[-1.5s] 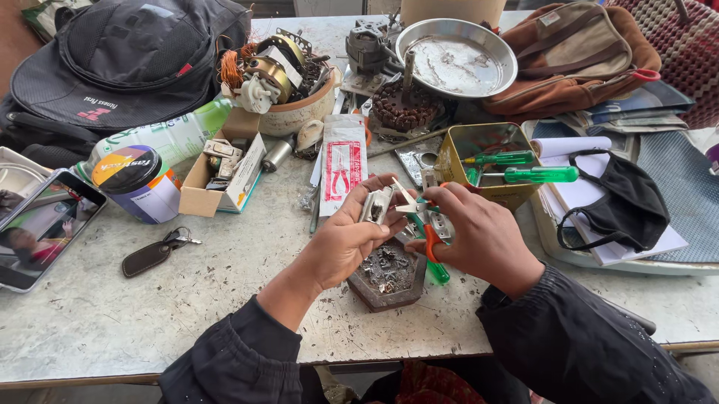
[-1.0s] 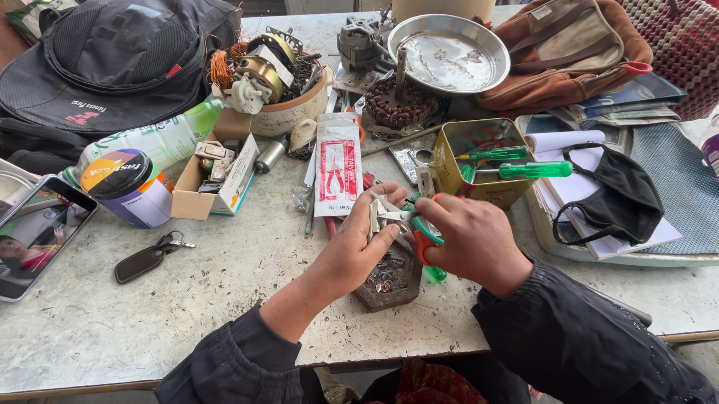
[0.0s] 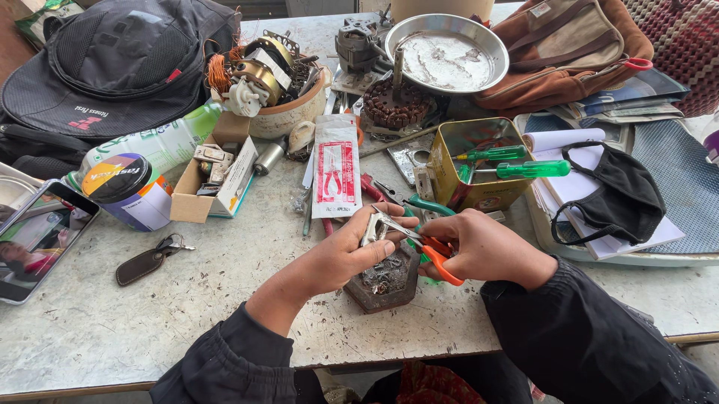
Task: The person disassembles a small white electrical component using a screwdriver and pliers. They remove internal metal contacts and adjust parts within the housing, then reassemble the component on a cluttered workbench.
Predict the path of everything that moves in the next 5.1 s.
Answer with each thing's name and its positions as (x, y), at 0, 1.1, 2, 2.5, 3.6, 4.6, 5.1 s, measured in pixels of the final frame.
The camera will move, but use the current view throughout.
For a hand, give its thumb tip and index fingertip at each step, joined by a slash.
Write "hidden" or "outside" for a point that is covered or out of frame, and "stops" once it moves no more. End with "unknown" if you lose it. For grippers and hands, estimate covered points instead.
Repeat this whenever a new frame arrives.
orange-handled scissors: (422, 244) (415, 241) (429, 251) (419, 241) (419, 226) (411, 235) (419, 236)
left hand: (391, 244)/(404, 217) (395, 245)/(396, 211) (394, 256)/(402, 226) (394, 240)/(401, 209) (405, 234)/(404, 219) (392, 243)/(391, 208) (403, 242)/(400, 225)
right hand: (422, 275)/(422, 246) (419, 267)/(412, 231) (426, 285)/(417, 261) (410, 277)/(402, 228) (427, 250)/(433, 189) (399, 255)/(414, 214) (414, 259)/(407, 198)

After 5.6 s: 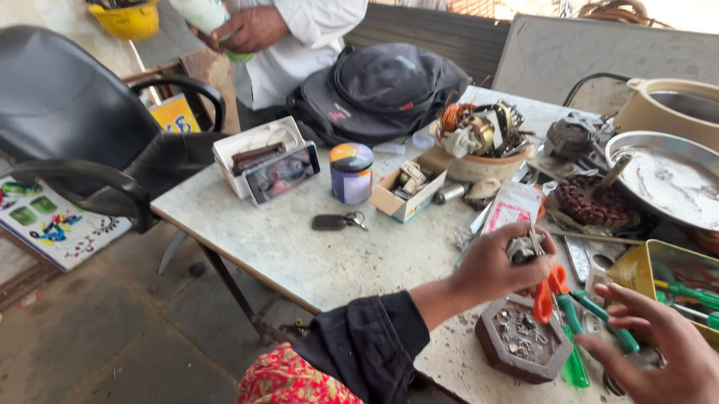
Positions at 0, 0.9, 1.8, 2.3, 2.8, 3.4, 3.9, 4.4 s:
small white electrical switch: (525, 248) (518, 257) (529, 284) (519, 280) (511, 271) (522, 286) (518, 299) (527, 287)
orange-handled scissors: (545, 278) (591, 334) (586, 331) (593, 328) (593, 339) (579, 341) (590, 330) (598, 332)
left hand: (550, 270)/(551, 261) (508, 226)/(544, 245) (520, 247)/(542, 262) (516, 237)/(530, 269) (506, 226)/(521, 256) (526, 248)/(535, 279) (531, 256)/(534, 288) (531, 244)/(541, 272)
right hand: (582, 338)/(615, 279) (563, 346)/(574, 290) (567, 333)/(566, 298) (577, 329)/(555, 305) (573, 345)/(578, 303) (558, 340)/(559, 305) (575, 330)/(551, 305) (585, 327)/(566, 296)

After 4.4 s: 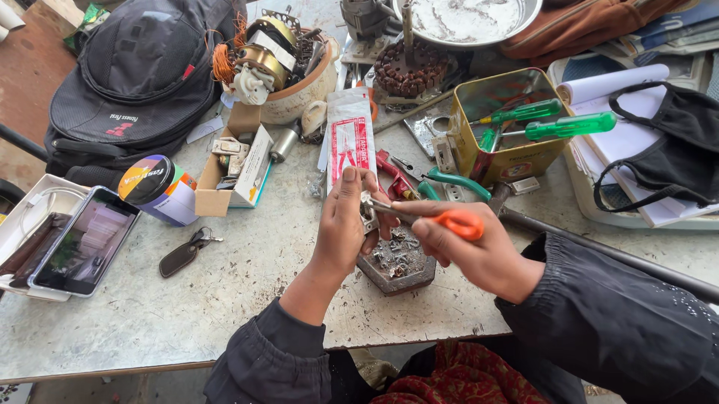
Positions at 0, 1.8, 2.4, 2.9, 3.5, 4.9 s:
small white electrical switch: (367, 212) hidden hidden (383, 206) hidden hidden
orange-handled scissors: (433, 221) hidden (410, 189) (410, 198) hidden (413, 241)
right hand: (418, 225)/(396, 204) (325, 215)/(317, 186) (430, 197)/(418, 183) (434, 202)/(419, 184) (428, 184)/(426, 171) (411, 255)/(398, 219)

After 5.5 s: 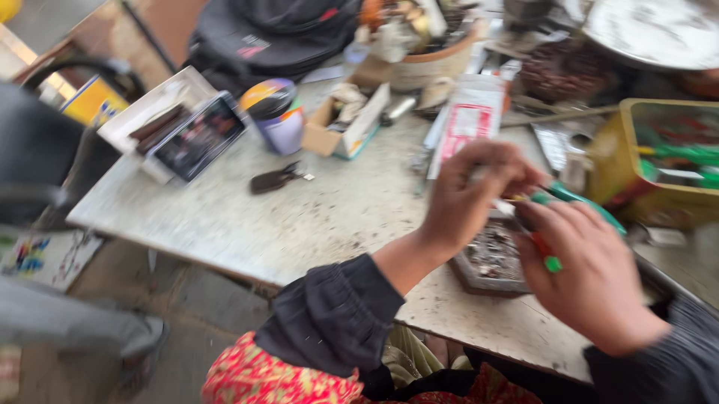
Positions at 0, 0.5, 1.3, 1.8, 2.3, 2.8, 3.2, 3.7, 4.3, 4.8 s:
small white electrical switch: hidden (461, 181) (458, 157) (469, 163) (482, 172) (467, 172) (476, 179) (488, 188) (494, 189) (495, 194)
orange-handled scissors: (530, 232) (548, 235) (553, 213) (594, 206) (571, 204) (545, 222) (543, 220) (534, 203) (533, 200) (530, 208)
left hand: (509, 163)/(519, 162) (449, 121)/(507, 181) (463, 157)/(461, 135) (476, 234)/(533, 190) (476, 146)/(502, 164) (458, 138)/(487, 161) (468, 137)/(498, 178) (475, 148)/(503, 173) (485, 153)/(501, 167) (505, 165)/(513, 190)
right hand: (518, 239)/(522, 204) (534, 258)/(537, 207) (534, 238)/(544, 194) (570, 222)/(584, 184) (553, 230)/(566, 187) (533, 250)/(535, 198) (544, 243)/(537, 195) (536, 238)/(541, 188) (561, 239)/(549, 179) (564, 243)/(544, 185)

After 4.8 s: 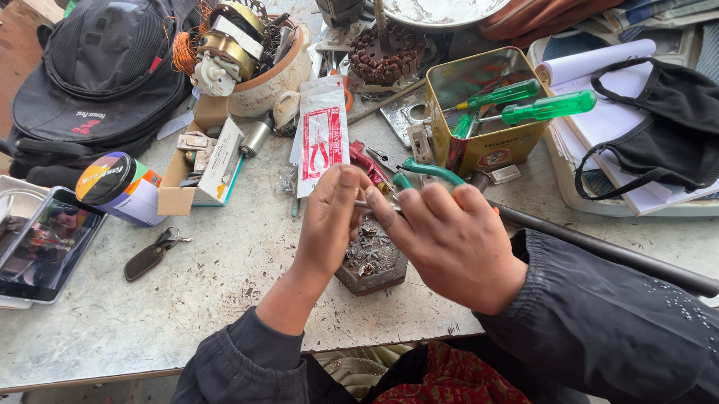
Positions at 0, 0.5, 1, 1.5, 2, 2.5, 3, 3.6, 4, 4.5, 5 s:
small white electrical switch: (347, 199) (347, 204) (350, 212) (319, 199) (338, 200) (339, 198) (344, 201) (341, 217) (341, 217) (337, 215) (346, 207)
orange-handled scissors: (371, 205) (367, 209) (374, 219) (370, 229) (371, 231) (381, 213) (373, 209) (367, 222) (380, 228) (401, 238) (394, 212)
left hand: (343, 170)/(366, 187) (333, 167)/(373, 183) (344, 175)/(376, 197) (294, 162)/(347, 178) (317, 177)/(358, 192) (312, 172)/(350, 174) (314, 180)/(343, 182) (308, 178)/(331, 202) (304, 181)/(326, 202) (293, 178)/(328, 194) (327, 197)/(365, 179)
right hand: (412, 224)/(372, 181) (407, 226)/(372, 191) (396, 237)/(376, 210) (389, 250)/(377, 216) (385, 251)/(378, 222) (392, 233)/(386, 201) (396, 226)/(385, 189) (383, 235)/(388, 222) (377, 241)/(390, 232) (390, 251)/(394, 236) (411, 221)/(394, 199)

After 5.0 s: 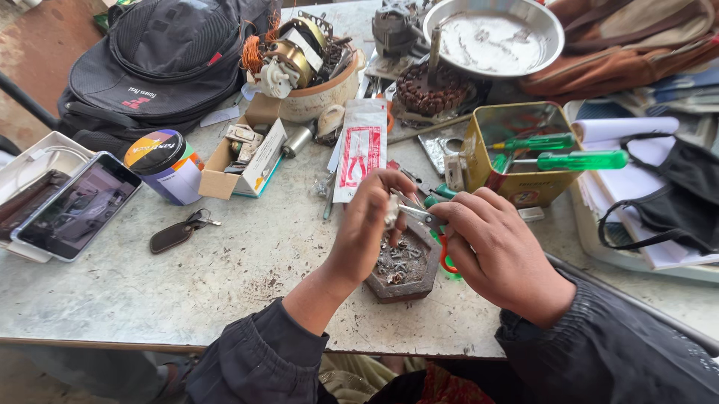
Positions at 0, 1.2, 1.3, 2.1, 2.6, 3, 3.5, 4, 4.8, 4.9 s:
small white electrical switch: (391, 211) (381, 211) (379, 210) (388, 207) (389, 191) (404, 199) (407, 195) (418, 189) (416, 175) (420, 173)
orange-handled scissors: (434, 223) (428, 210) (423, 217) (426, 238) (429, 230) (444, 221) (455, 224) (447, 199) (459, 186) (457, 183)
left hand: (380, 197)/(409, 189) (349, 196)/(381, 144) (346, 195)/(376, 138) (391, 201)/(377, 138) (403, 194)/(391, 135) (432, 212)/(386, 141) (433, 209)/(389, 135) (421, 210)/(428, 161) (416, 203)/(416, 150) (419, 201)/(418, 150)
right hand: (449, 235)/(436, 212) (428, 250)/(426, 180) (428, 257)/(421, 189) (432, 262)/(417, 210) (435, 250)/(426, 202) (439, 252)/(445, 204) (458, 247)/(458, 213) (456, 224)/(444, 166) (460, 210)/(453, 154) (457, 212)/(449, 155)

